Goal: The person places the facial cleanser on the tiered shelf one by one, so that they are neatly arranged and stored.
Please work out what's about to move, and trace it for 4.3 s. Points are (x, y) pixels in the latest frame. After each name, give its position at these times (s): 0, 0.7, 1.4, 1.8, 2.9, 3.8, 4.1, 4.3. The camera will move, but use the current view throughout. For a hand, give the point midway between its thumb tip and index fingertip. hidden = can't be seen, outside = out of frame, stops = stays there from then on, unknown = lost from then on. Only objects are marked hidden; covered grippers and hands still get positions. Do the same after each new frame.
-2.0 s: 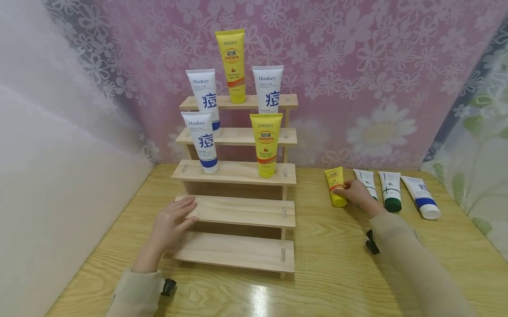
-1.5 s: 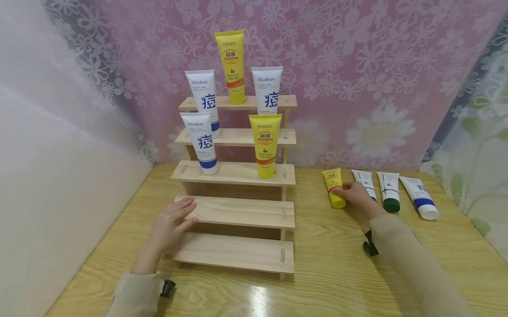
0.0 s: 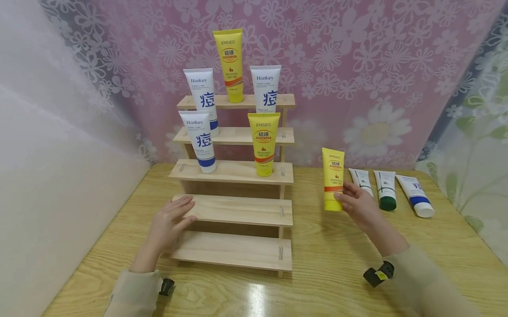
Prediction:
yellow cleanser tube: (333, 179) (326, 186) (282, 193) (256, 192) (210, 189) (198, 187) stops
right hand: (341, 186) (329, 195) (286, 205) (262, 203) (216, 197) (207, 194) stops

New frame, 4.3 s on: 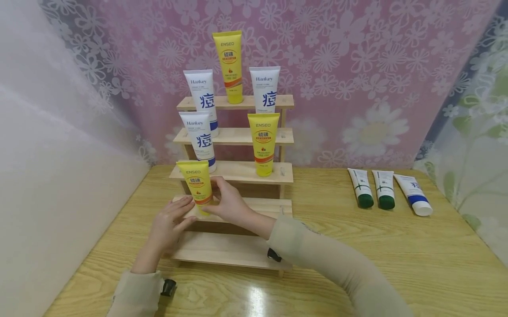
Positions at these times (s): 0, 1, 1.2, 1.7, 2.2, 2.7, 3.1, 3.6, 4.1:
right hand: (209, 194) (257, 204) (269, 205) (296, 203) (321, 201) (345, 191) (360, 185) (367, 182) (369, 184)

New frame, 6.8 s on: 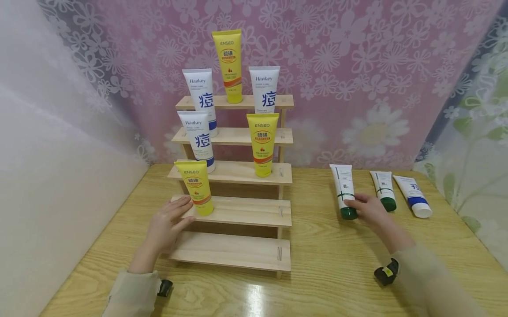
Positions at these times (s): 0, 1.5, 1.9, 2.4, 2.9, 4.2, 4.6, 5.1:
white tube with green cap: hidden (335, 189) (327, 191) (308, 191) (290, 190) (262, 187) stops

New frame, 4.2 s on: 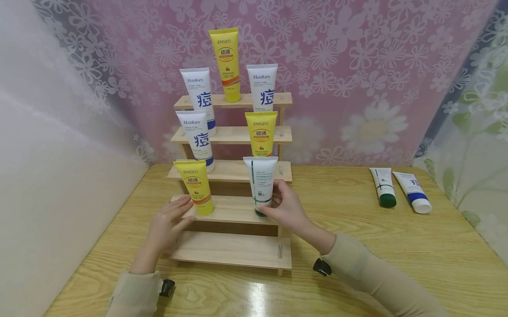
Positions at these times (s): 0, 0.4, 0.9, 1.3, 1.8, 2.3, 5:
right hand: (267, 196) (267, 194) (267, 195) (276, 195) (301, 193) (332, 191) (387, 190)

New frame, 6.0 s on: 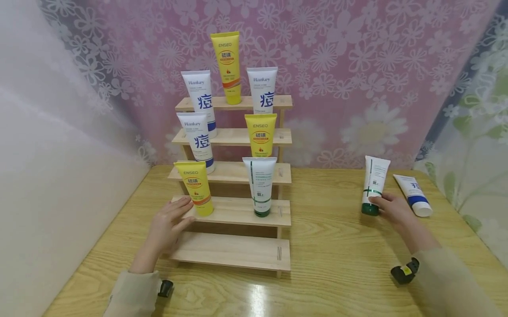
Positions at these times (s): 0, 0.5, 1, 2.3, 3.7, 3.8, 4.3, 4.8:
white tube with green cap: (374, 185) (365, 189) (347, 197) (285, 226) (208, 225) (206, 226) (199, 227) (196, 227)
right hand: (377, 193) (364, 200) (345, 208) (284, 235) (215, 236) (213, 236) (208, 236) (204, 236)

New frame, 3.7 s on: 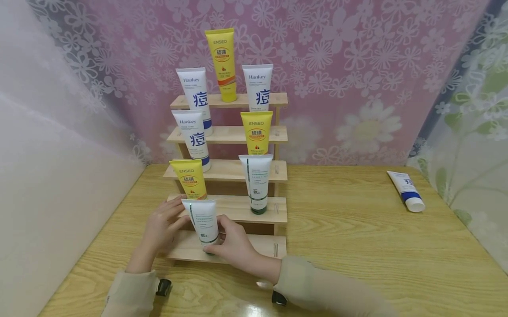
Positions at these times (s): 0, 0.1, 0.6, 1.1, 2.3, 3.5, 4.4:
white tube with green cap: (205, 224) (203, 224) (195, 225) stops
right hand: (212, 234) (210, 234) (204, 234) (201, 234) (245, 236) (359, 200) (411, 188)

